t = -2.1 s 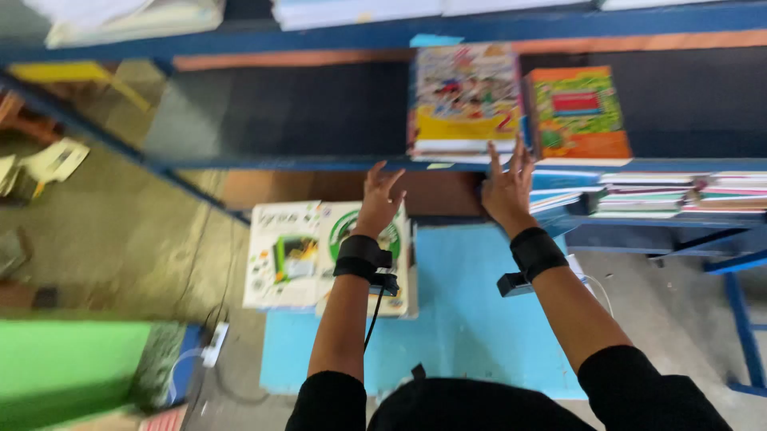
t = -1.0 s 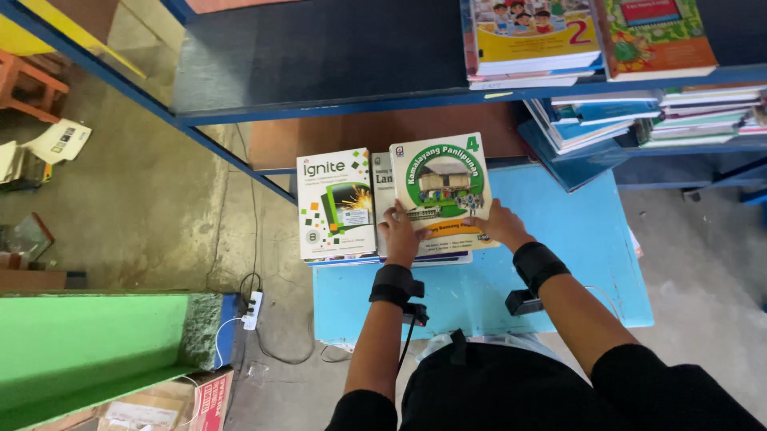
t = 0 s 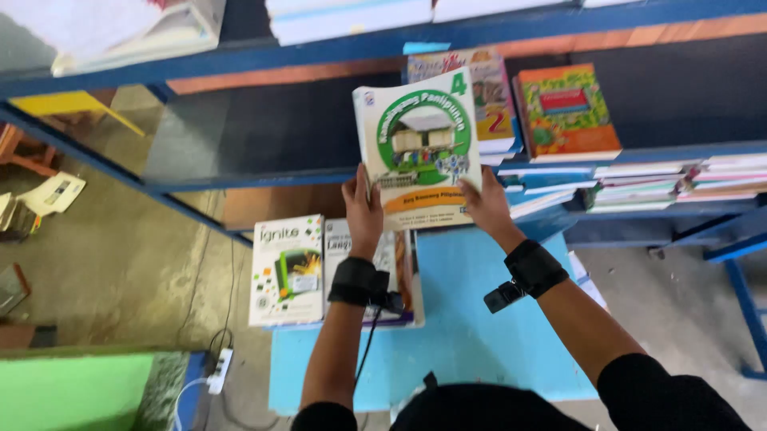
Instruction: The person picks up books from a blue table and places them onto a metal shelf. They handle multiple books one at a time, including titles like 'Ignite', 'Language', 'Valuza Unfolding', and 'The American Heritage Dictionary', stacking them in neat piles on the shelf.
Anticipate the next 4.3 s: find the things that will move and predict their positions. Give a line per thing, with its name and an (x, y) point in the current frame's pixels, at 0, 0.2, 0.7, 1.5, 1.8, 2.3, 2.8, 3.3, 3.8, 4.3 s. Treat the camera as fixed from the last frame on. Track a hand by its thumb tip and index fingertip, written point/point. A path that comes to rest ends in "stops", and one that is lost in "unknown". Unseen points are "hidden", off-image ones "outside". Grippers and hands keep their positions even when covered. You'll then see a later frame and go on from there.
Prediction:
green and white Kamalayang Panlipunan books: (421, 151) (451, 117) (456, 104) (452, 106) (456, 106) (460, 104) (468, 101) stops
grey Language book: (357, 266) (357, 266) (357, 266) (357, 266) (357, 266) (357, 266) (357, 266) (370, 271) (368, 264) (375, 263)
left hand: (375, 186)/(358, 166) (400, 137)/(388, 116) (411, 125)/(410, 107) (408, 124)/(403, 112) (424, 131)/(402, 111) (409, 158)/(406, 145) (358, 246)/(357, 232) (375, 303)/(349, 273) (375, 305)/(353, 271) (382, 305)/(358, 271)
right hand: (459, 182)/(470, 170) (484, 140)/(500, 135) (492, 108)/(520, 73) (490, 115)/(488, 99) (466, 134)/(489, 99) (478, 148)/(489, 109) (455, 181)/(455, 151) (391, 282)/(406, 261) (389, 272)/(410, 270) (394, 280)/(405, 264)

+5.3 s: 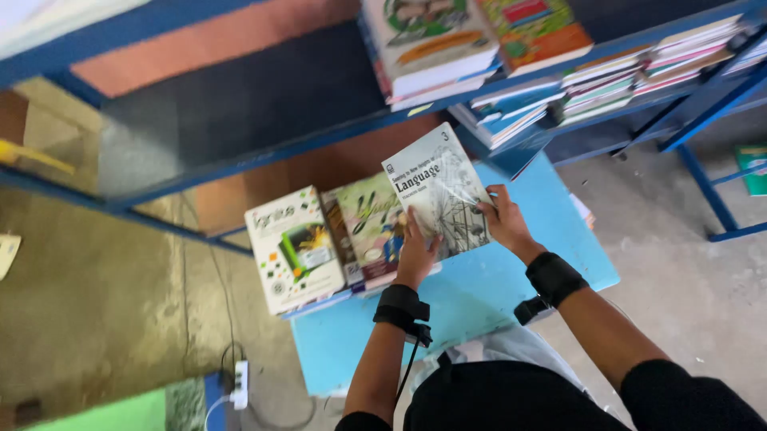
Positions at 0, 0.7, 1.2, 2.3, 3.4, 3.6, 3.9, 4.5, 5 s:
grey Language book: (440, 193) (566, 71) (541, 10) (530, 17) stops
green illustrated Yugto book: (372, 227) (372, 227) (372, 227) (372, 227) (387, 222) (396, 219) stops
left hand: (440, 236)/(405, 207) (534, 104)/(522, 83) (522, 80)/(506, 61) (508, 101)/(501, 84) (389, 261)/(356, 249) (393, 255)/(360, 243) (402, 253)/(365, 240) (400, 253)/(363, 236) (390, 250)/(359, 237)
right hand: (479, 203)/(488, 190) (604, 82)/(611, 66) (567, 61)/(571, 38) (568, 71)/(592, 27) (417, 247)/(431, 228) (427, 240)/(442, 226) (433, 237)/(445, 223) (423, 238)/(437, 222) (421, 239)/(420, 225)

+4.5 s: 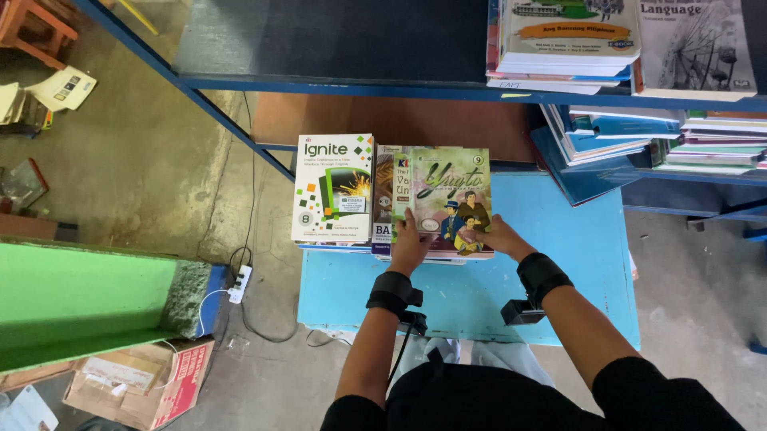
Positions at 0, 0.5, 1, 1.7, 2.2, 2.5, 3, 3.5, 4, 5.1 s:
green illustrated Yugto book: (451, 200) (449, 201) (502, 209) (759, 55) (733, 12) (722, 8) (742, 1) (729, 20) stops
Values Unfolding book: (401, 184) (401, 184) (401, 184) (401, 184) (401, 184) (401, 184) (401, 184) (401, 184) (433, 212) (448, 208)
left hand: (434, 237)/(405, 206) (425, 230)/(401, 206) (467, 246)/(458, 218) (654, 105)/(667, 80) (647, 94)/(628, 62) (644, 89)/(628, 57) (639, 106)/(646, 64) (506, 196)/(511, 172) (431, 252)/(403, 224) (442, 253)/(403, 209)
right hand: (463, 232)/(483, 222) (461, 232)/(464, 218) (514, 247)/(521, 221) (731, 110)/(731, 103) (724, 44)/(715, 48) (697, 61)/(747, 25) (714, 58)/(737, 30) (698, 137)/(718, 124) (508, 218)/(509, 207) (469, 241)/(475, 235)

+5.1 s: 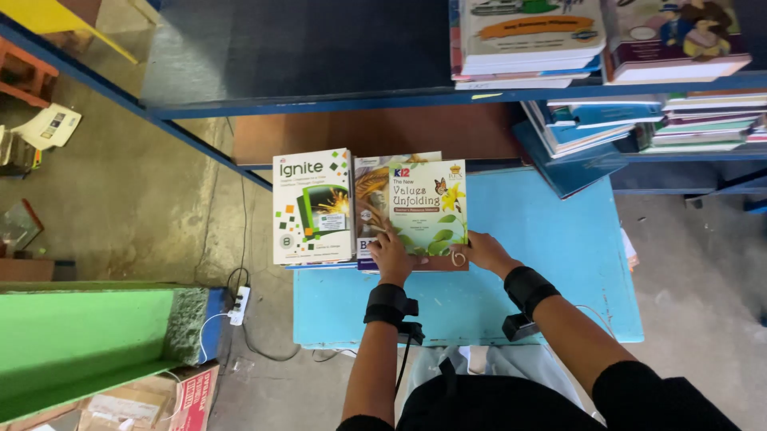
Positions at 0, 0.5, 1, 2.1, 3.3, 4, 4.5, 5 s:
Values Unfolding book: (428, 214) (499, 199) (673, 78) (664, 1) (630, 34) stops
left hand: (427, 260)/(382, 219) (468, 250)/(448, 212) (590, 153)/(581, 109) (608, 82)/(614, 57) (609, 106)/(613, 75) (358, 204)/(354, 187) (306, 227)/(283, 220) (312, 228)/(307, 231)
right hand: (452, 246)/(459, 239) (532, 236)/(538, 224) (699, 132)/(714, 111) (664, 80)/(676, 39) (635, 96)/(675, 45) (422, 219)/(418, 205) (362, 224)/(371, 218) (350, 226)/(354, 223)

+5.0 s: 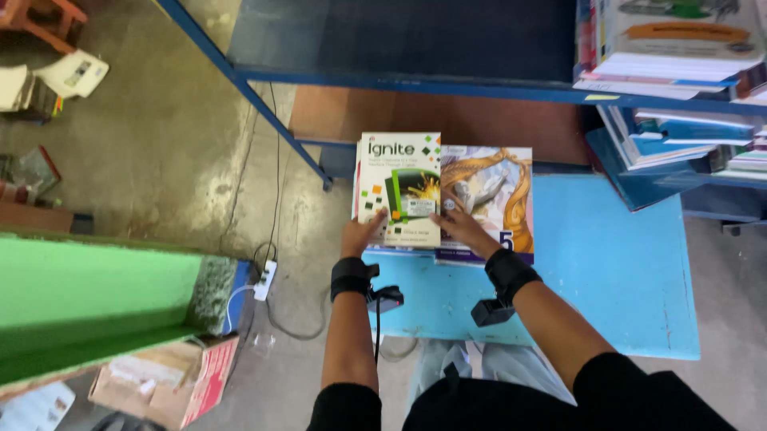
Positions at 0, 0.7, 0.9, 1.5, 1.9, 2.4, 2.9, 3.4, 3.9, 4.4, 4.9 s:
white Ignite book: (399, 189) (410, 198) (412, 199) (413, 199) (408, 206) (410, 226) (460, 190) (485, 201) (483, 192) (506, 194) (522, 199)
purple and white Banaag 5 book: (485, 204) (495, 187) (497, 191) (530, 197) stops
left hand: (384, 212)/(371, 215) (399, 222)/(390, 229) (403, 223)/(394, 229) (398, 218)/(396, 229) (391, 226)/(395, 245) (393, 250)/(401, 254) (437, 219)/(434, 210) (466, 214)/(435, 190) (458, 203)/(431, 177) (479, 201)/(457, 178) (496, 208)/(476, 179)
right hand: (433, 214)/(430, 211) (449, 213)/(456, 227) (451, 210)/(450, 217) (454, 202)/(447, 219) (441, 214)/(444, 245) (430, 230)/(431, 210) (482, 207)/(492, 186) (510, 211)/(538, 185) (503, 208)/(512, 195) (524, 213)/(531, 202) (540, 217)/(547, 208)

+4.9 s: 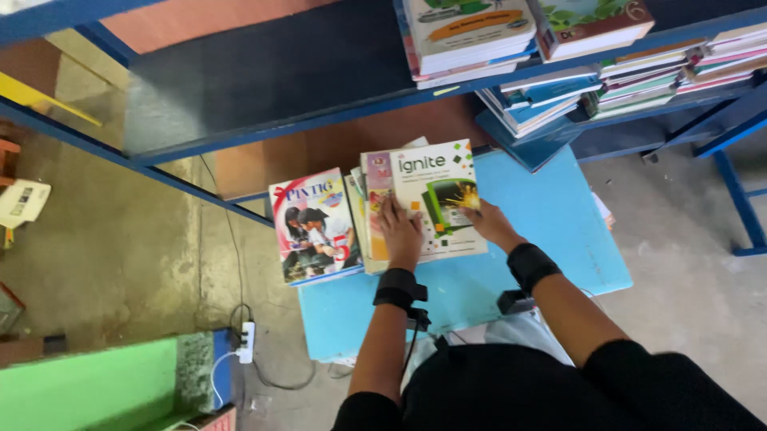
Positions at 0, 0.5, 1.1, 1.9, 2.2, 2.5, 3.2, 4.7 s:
white Ignite book: (437, 200) (514, 137) outside outside outside outside stops
colorful MAPEH book: (381, 204) (381, 204) (381, 204) (381, 204) (381, 204) (381, 204) (425, 199) (469, 183)
left hand: (420, 214)/(393, 195) (490, 172)/(457, 149) (630, 36)/(592, 0) (583, 33)/(593, 16) (578, 54)/(591, 9) (549, 120)/(568, 92) (418, 230)/(388, 216) (466, 214)/(431, 208)
right hand: (463, 209)/(469, 198) (544, 148)/(551, 128) (679, 10)/outside (643, 19)/outside (633, 26)/outside (620, 75)/(637, 22) (465, 207)/(464, 197) (505, 200)/(512, 185)

